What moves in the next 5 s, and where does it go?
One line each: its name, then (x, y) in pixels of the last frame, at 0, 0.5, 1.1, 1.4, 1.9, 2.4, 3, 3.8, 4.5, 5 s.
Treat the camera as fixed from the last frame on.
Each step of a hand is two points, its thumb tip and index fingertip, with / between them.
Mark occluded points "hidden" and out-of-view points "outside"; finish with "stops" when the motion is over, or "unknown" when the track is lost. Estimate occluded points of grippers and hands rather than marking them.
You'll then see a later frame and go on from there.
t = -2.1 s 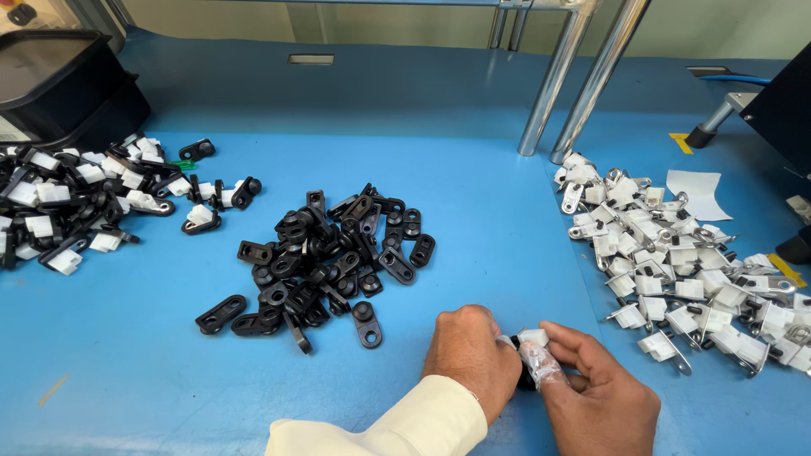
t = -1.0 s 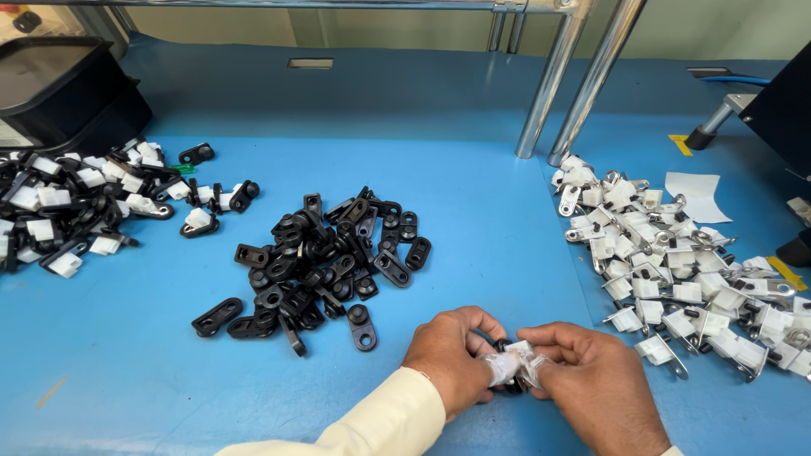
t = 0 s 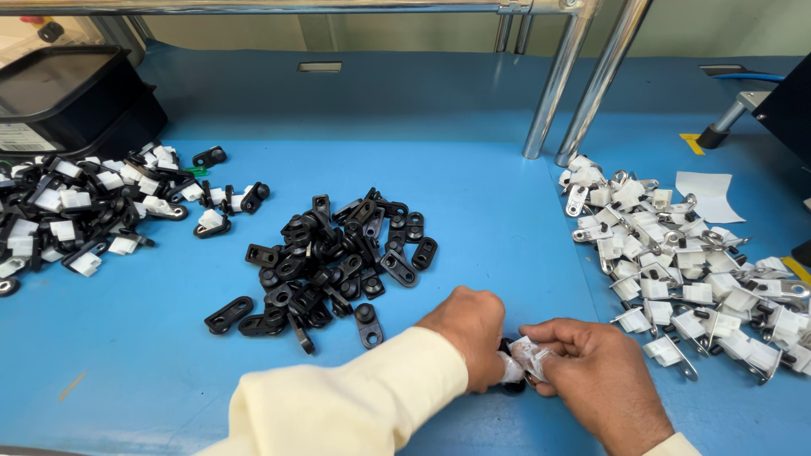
black oval rubber cover: (511, 369) (506, 368) (515, 363) (513, 373) (511, 351) (506, 351) (495, 313) (513, 329) (504, 323) (501, 327)
white switch with metal plate: (521, 351) (523, 351) (522, 354) (520, 353) (524, 350) (519, 350) (507, 308) (512, 324) stops
left hand: (500, 377)/(481, 368) (494, 354)/(491, 357) (504, 355)/(487, 356) (495, 378)/(488, 360) (512, 373)/(510, 366) (492, 391)/(494, 370) (502, 337)/(501, 295) (506, 352)/(506, 306) (509, 344)/(513, 301) (495, 357)/(510, 309)
right hand: (538, 354)/(526, 335) (541, 353)/(525, 335) (538, 367)/(531, 338) (536, 350)/(528, 337) (538, 340)/(531, 344) (537, 337)/(528, 341) (573, 305)/(560, 317) (540, 330)/(518, 332) (536, 337)/(518, 344) (534, 349)/(517, 343)

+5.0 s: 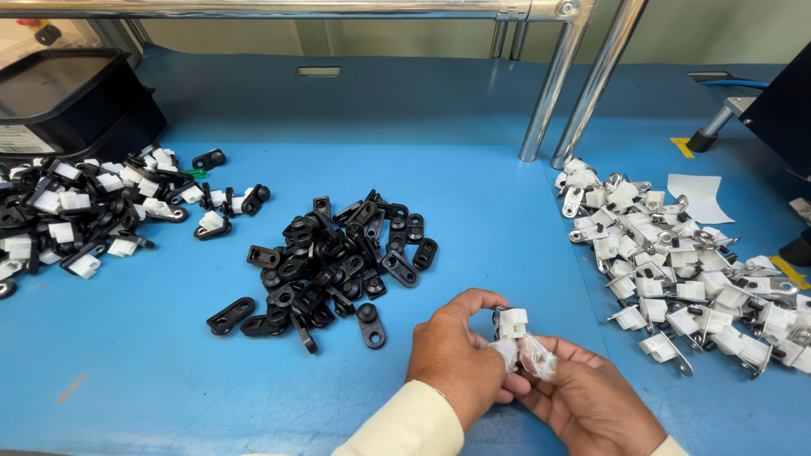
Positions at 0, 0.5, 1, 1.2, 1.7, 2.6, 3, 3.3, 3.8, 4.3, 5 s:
black oval rubber cover: (499, 327) (496, 323) (495, 319) (497, 319) (510, 322) (510, 338) (498, 327) (508, 333) (509, 318) (518, 324) (520, 326)
white switch with metal plate: (512, 326) (506, 320) (505, 317) (507, 317) (501, 312) (513, 331) (514, 333) (511, 327) (508, 321) (517, 326) (518, 331)
left hand: (494, 356)/(508, 309) (497, 354)/(504, 305) (503, 341)/(504, 305) (503, 341)/(502, 304) (495, 340)/(492, 300) (506, 322)/(510, 319) (504, 335)/(505, 318) (507, 314)/(508, 314) (495, 327)/(497, 318) (493, 342)/(502, 333) (515, 325)/(502, 333)
right hand: (531, 349)/(515, 344) (530, 341)/(515, 346) (526, 338)/(512, 344) (538, 339)/(523, 340) (542, 338)/(518, 335) (541, 338)/(527, 342) (546, 334)/(526, 335) (536, 330)/(522, 337) (552, 323)/(526, 327) (549, 341)/(532, 327) (543, 341)/(524, 346)

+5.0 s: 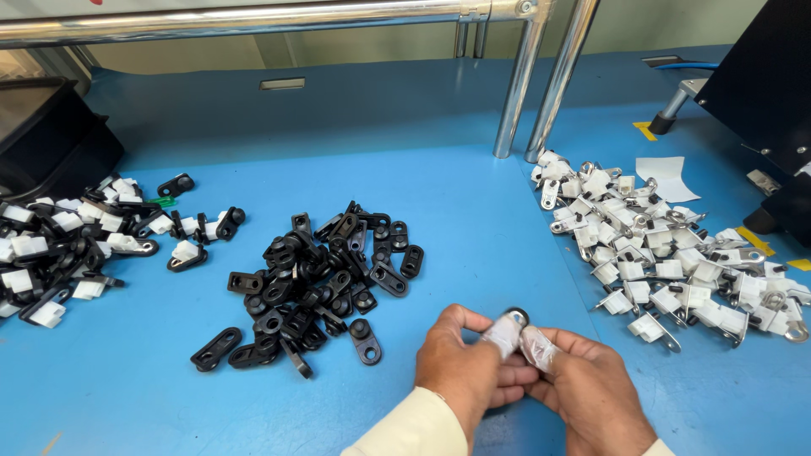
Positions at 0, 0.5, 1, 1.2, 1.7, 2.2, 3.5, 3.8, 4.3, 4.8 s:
black oval rubber cover: (512, 320) (509, 333) (502, 333) (493, 333) (147, 248) hidden hidden hidden hidden hidden
white switch with metal plate: (511, 326) (507, 332) (515, 332) (508, 332) (148, 240) hidden hidden hidden hidden hidden
black oval rubber cover: (365, 342) (365, 342) (365, 342) (365, 342) (365, 342) (365, 342) (439, 335) (470, 331) (461, 337) (460, 340)
white switch with metal plate: (649, 329) (649, 329) (649, 329) (649, 329) (649, 329) (649, 329) (656, 328) (663, 335) (547, 332) (525, 336)
left hand: (508, 321)/(495, 330) (481, 347)/(497, 342) (495, 365)/(504, 325) (484, 352)/(499, 326) (143, 262)/(126, 230) (107, 229)/(95, 214) (439, 344)/(444, 316) (476, 342)/(472, 318) (459, 330)/(453, 323) (454, 331)/(441, 335)
right hand: (535, 333)/(517, 340) (528, 339)/(516, 354) (546, 324)/(526, 324) (537, 318)/(516, 320) (501, 345)/(491, 335) (497, 356)/(489, 346) (681, 354)/(681, 321) (683, 366)/(691, 329) (557, 347)/(561, 316) (530, 345)/(538, 311)

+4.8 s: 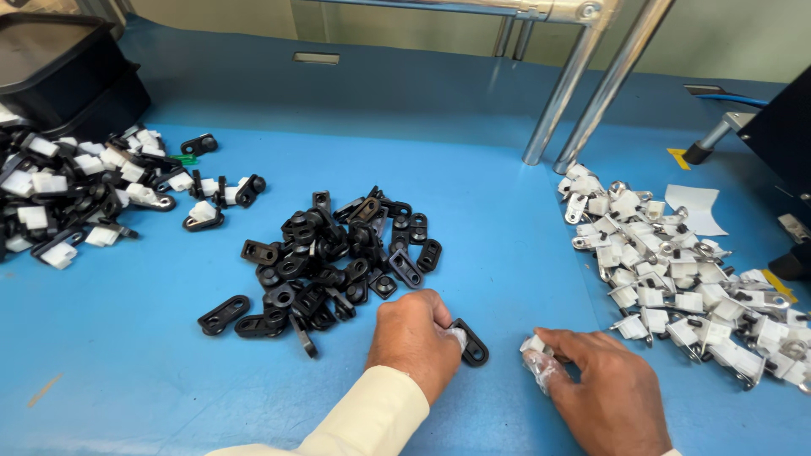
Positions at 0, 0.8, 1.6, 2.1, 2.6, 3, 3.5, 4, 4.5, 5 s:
black oval rubber cover: (469, 343) (506, 366) (503, 369) (508, 369) (502, 369) (502, 361) (498, 353) (496, 357) (493, 358) (487, 350)
white switch with metal plate: (533, 348) (516, 348) (509, 347) (507, 346) (506, 344) (504, 346) (505, 349) (505, 348) (508, 352) (501, 350)
left hand: (458, 333)/(444, 335) (484, 350)/(475, 360) (478, 357)/(489, 349) (472, 355)/(480, 343) (475, 366)/(482, 349) (488, 368)/(472, 360) (486, 363)/(470, 365) (490, 368)/(476, 358) (489, 370)/(476, 362) (473, 375)/(482, 367)
right hand: (531, 357)/(544, 325) (513, 367)/(522, 327) (512, 362)/(507, 328) (525, 357)/(510, 328) (524, 354)/(509, 330) (517, 355)/(508, 332) (505, 354)/(501, 332) (517, 355)/(501, 328) (507, 341)/(501, 351) (513, 339)/(499, 344)

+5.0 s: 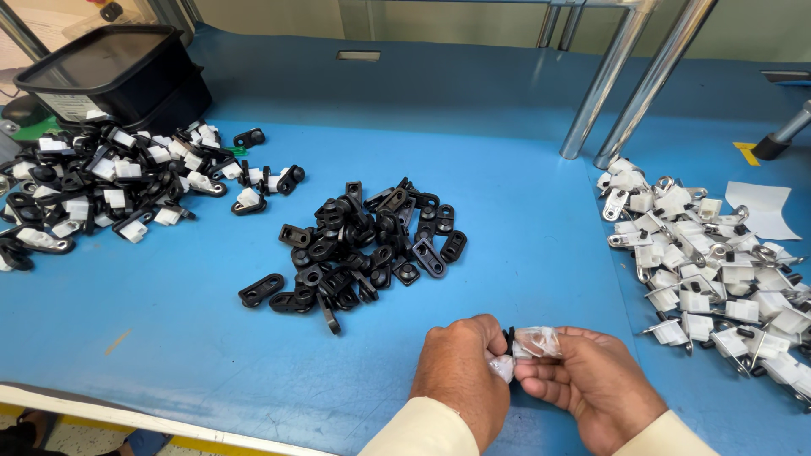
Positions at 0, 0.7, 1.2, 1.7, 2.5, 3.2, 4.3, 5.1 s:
black oval rubber cover: (509, 345) (494, 340) (500, 341) (493, 340) (494, 326) (509, 328) (507, 325) (508, 321)
white switch with metal plate: (522, 345) (504, 335) (510, 339) (504, 339) (494, 324) (517, 326) (512, 323) (510, 319)
left hand: (496, 370)/(504, 362) (491, 360)/(492, 318) (500, 377)/(502, 321) (486, 374)/(493, 327) (488, 346)/(494, 305) (493, 361)/(515, 311) (493, 353)/(504, 311) (501, 342)/(502, 310)
right hand: (543, 339)/(529, 343) (527, 327)/(522, 332) (531, 343)/(523, 354) (526, 335)/(510, 352) (538, 363)/(518, 325) (546, 334)/(520, 339) (547, 353)/(530, 345) (539, 347)/(526, 346)

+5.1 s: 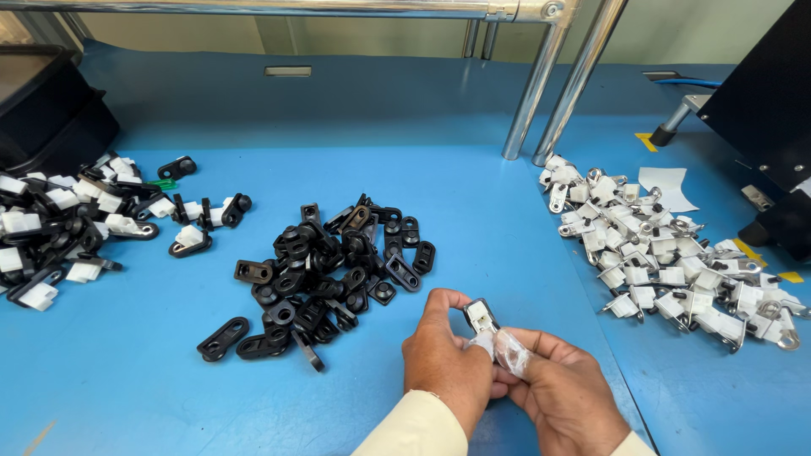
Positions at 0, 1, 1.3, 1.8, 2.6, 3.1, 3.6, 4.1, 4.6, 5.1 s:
black oval rubber cover: (479, 320) (492, 329) (491, 325) (506, 319) (489, 317) (489, 320) (493, 324) (495, 324) (495, 326) (500, 331)
white switch with metal plate: (480, 318) (487, 327) (489, 333) (505, 323) (489, 322) (489, 325) (492, 328) (497, 331) (498, 331) (503, 336)
left hand: (478, 342)/(474, 310) (467, 339)/(487, 319) (480, 332)/(484, 314) (480, 344)/(494, 328) (480, 332)/(486, 334) (475, 356)/(480, 337) (479, 345)/(489, 341) (486, 350)/(487, 320) (495, 338)/(498, 316) (497, 343)/(496, 332)
right hand: (510, 339)/(497, 340) (540, 320)/(519, 338) (522, 348)/(509, 347) (537, 322)/(521, 321) (531, 316)/(504, 331) (521, 342)/(501, 339) (527, 320)/(506, 343) (522, 323)/(512, 329) (524, 323)/(514, 329) (536, 312)/(517, 336)

